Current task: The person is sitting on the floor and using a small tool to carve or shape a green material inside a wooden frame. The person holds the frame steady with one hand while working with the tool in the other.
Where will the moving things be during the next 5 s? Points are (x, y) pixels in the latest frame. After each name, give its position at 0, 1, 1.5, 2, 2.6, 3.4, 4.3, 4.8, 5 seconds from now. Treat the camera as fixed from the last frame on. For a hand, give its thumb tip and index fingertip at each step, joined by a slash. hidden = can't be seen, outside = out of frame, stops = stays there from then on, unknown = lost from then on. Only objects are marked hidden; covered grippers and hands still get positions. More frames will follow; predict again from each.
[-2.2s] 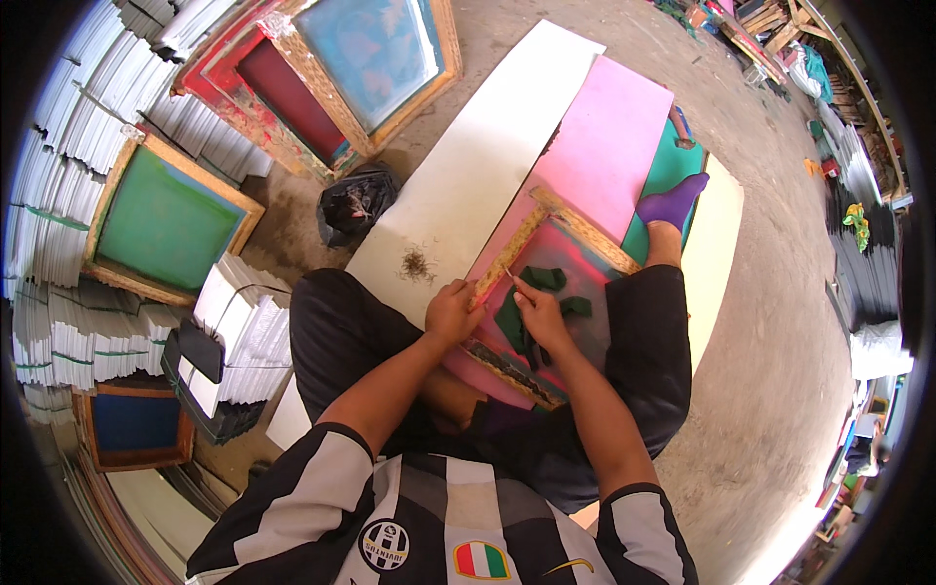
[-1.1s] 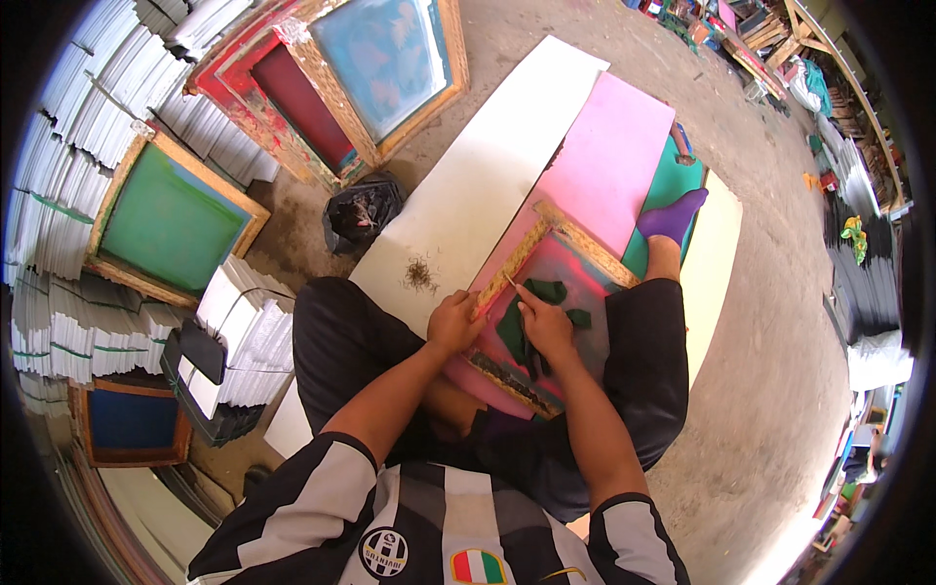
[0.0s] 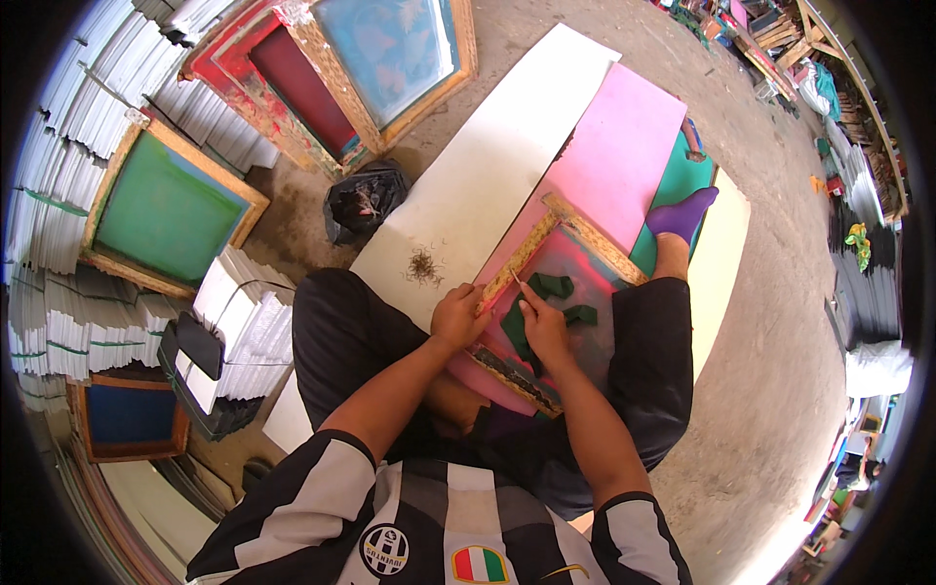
right hand: (524, 307)/(527, 288) (526, 302)/(523, 281) (531, 293)/(522, 275) (532, 294)/(526, 275) (530, 304)/(528, 283) (531, 303)/(529, 288) (529, 301)/(529, 279) (527, 297)/(532, 305) (527, 298)/(536, 308)

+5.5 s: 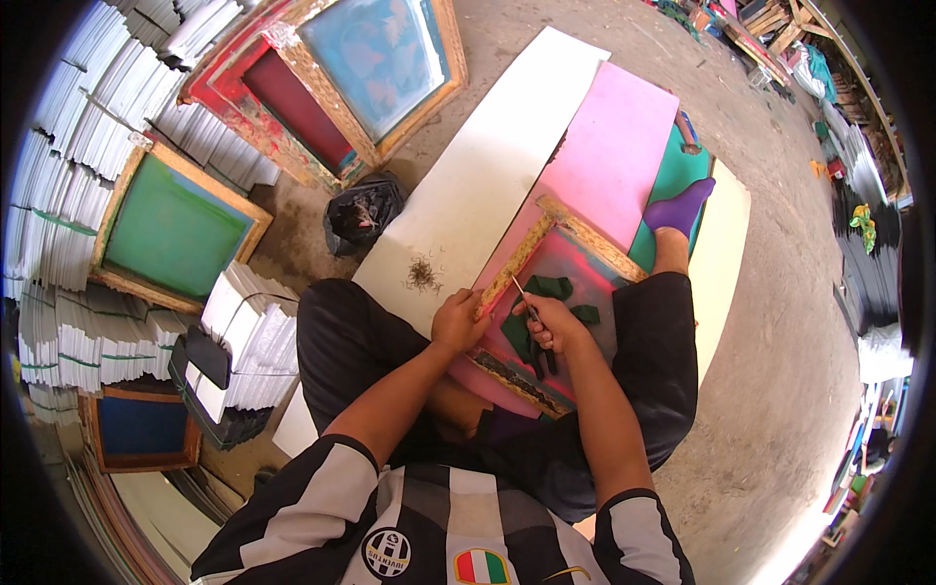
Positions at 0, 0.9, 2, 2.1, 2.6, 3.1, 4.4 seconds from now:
right hand: (527, 294)/(519, 314) (532, 301)/(539, 303) (527, 303)/(534, 301) (529, 302)/(535, 299) (528, 297)/(522, 299) (535, 296)/(539, 298) (534, 300)/(537, 296)

